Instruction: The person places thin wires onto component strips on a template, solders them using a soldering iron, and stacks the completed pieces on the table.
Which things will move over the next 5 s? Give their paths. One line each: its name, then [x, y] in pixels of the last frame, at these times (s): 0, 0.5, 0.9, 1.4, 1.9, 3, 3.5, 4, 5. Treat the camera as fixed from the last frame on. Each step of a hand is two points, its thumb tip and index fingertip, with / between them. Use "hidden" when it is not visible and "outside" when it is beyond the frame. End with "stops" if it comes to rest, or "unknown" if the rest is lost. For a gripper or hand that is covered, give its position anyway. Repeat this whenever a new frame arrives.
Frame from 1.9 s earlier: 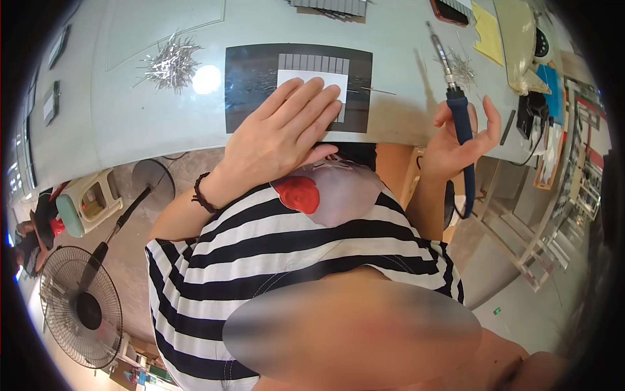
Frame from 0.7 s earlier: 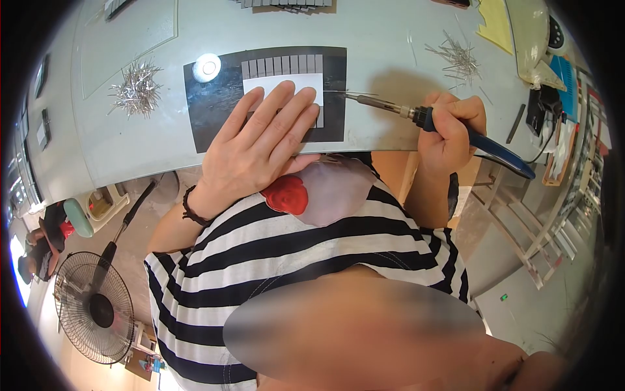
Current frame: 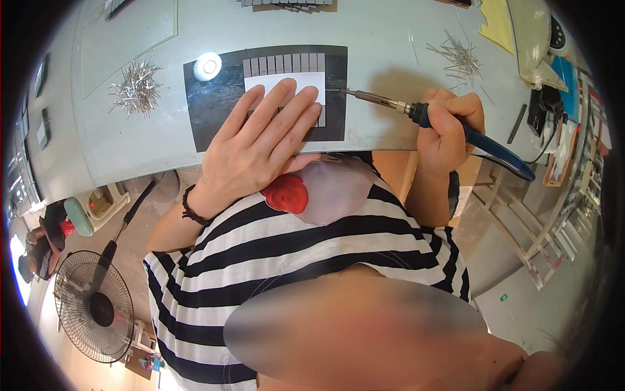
blue-handled soldering iron: [430, 116] [432, 116] [432, 117] [429, 117] [428, 116] [412, 133] [420, 127] [435, 128] [422, 127]
right hand: [432, 107]/[443, 120] [437, 108]/[446, 117] [437, 107]/[446, 118] [433, 108]/[443, 118] [431, 107]/[440, 118] [408, 122]/[418, 127] [418, 116]/[429, 124] [443, 125]/[449, 133] [418, 119]/[433, 127]

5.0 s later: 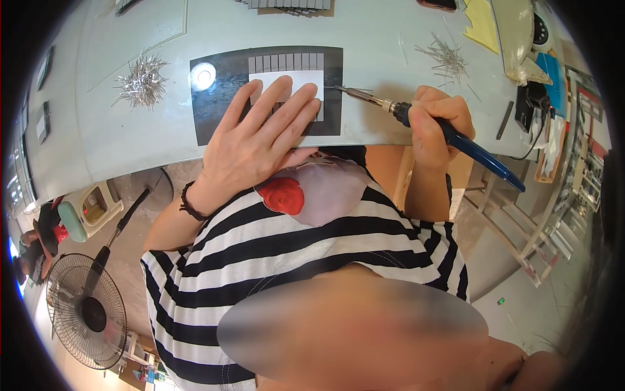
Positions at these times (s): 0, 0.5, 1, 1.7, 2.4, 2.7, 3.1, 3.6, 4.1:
blue-handled soldering iron: [414, 117] [412, 114] [411, 113] [427, 116] [413, 113] [412, 106] [422, 106] [415, 106] [424, 109]
right hand: [410, 110]/[424, 116] [405, 104]/[421, 114] [404, 104]/[417, 114] [426, 106]/[437, 115] [407, 105]/[423, 112] [403, 98]/[420, 107] [417, 96]/[431, 103] [407, 96]/[419, 103] [417, 99]/[427, 105]

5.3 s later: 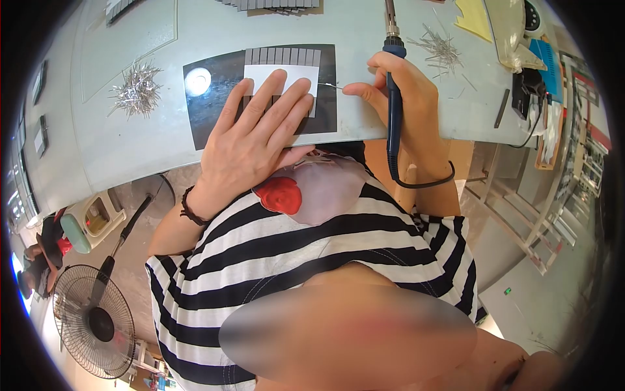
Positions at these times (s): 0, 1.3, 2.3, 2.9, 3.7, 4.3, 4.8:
blue-handled soldering iron: [394, 63] [403, 117] [400, 111] [407, 109] stops
panel of gray component strips with white band: [281, 80] [268, 97] stops
right hand: [345, 88]/[371, 62] [395, 108]/[409, 111] [393, 101]/[409, 109] [401, 100]/[417, 108] [399, 92]/[416, 104] [401, 89]/[419, 103] [405, 96]/[420, 110]

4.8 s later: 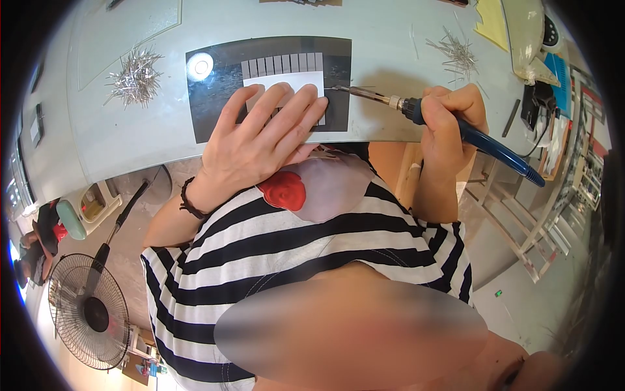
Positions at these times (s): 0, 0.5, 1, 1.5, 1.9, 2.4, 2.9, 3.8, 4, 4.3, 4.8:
blue-handled soldering iron: [425, 113] [419, 114] [418, 119] [420, 115] [421, 118] [415, 116] [437, 114] [429, 114] [420, 113] [414, 110] [390, 108]
thin silver wire: hidden hidden hidden hidden hidden hidden hidden hidden hidden [206, 98] [190, 97]
left hand: [308, 136]/[320, 99] [307, 136]/[320, 100] [307, 136]/[319, 100] [306, 136]/[321, 98] [305, 136]/[321, 99] [304, 136]/[320, 99] [305, 138]/[320, 99] [201, 97]/[197, 72] [226, 120]/[218, 85] [222, 136]/[210, 102] [201, 137]/[188, 109]
right hand: [425, 103]/[440, 119] [416, 99]/[435, 115] [413, 105]/[431, 123] [418, 100]/[434, 116] [419, 103]/[437, 119] [413, 100]/[430, 117] [446, 99]/[456, 121] [433, 102]/[440, 113] [415, 96]/[428, 101] [405, 97]/[423, 90] [391, 93]/[400, 102]

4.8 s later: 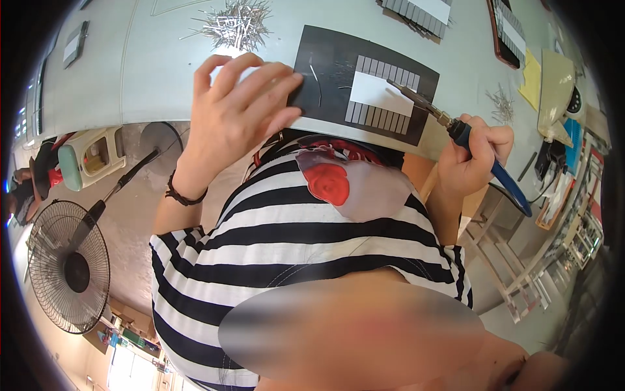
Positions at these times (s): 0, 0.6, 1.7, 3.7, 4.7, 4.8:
blue-handled soldering iron: [466, 137] [458, 135] [429, 127] [419, 116] stops
thin silver wire: [316, 83] [329, 97] [325, 85] stops
thin silver wire: [297, 66] [276, 58] stops
left hand: [289, 109]/[294, 76] [318, 139]/[324, 93] [323, 130]/[319, 85] [331, 131]/[325, 90] stops
right hand: [470, 126]/[474, 134] [472, 120]/[474, 137] [426, 115]/[445, 128] [413, 102]/[431, 117] unknown

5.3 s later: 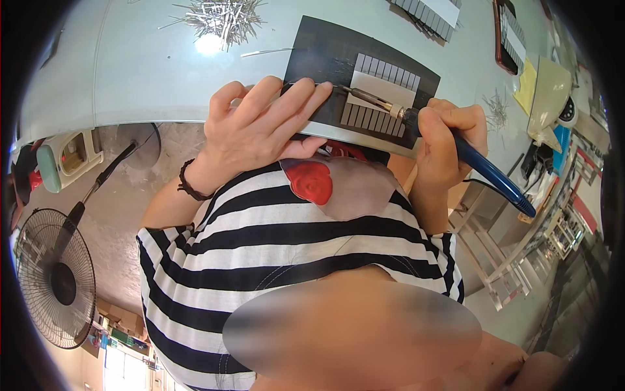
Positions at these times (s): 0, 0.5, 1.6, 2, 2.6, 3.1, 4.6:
blue-handled soldering iron: [424, 125] [417, 138] [432, 128] [424, 126] [423, 126] [426, 119] [485, 149]
right hand: [419, 108]/[437, 127] [407, 120]/[427, 134] [428, 115]/[445, 133] [421, 115]/[438, 131] [418, 116]/[435, 131] [424, 107]/[439, 120] [482, 175]/[489, 136]

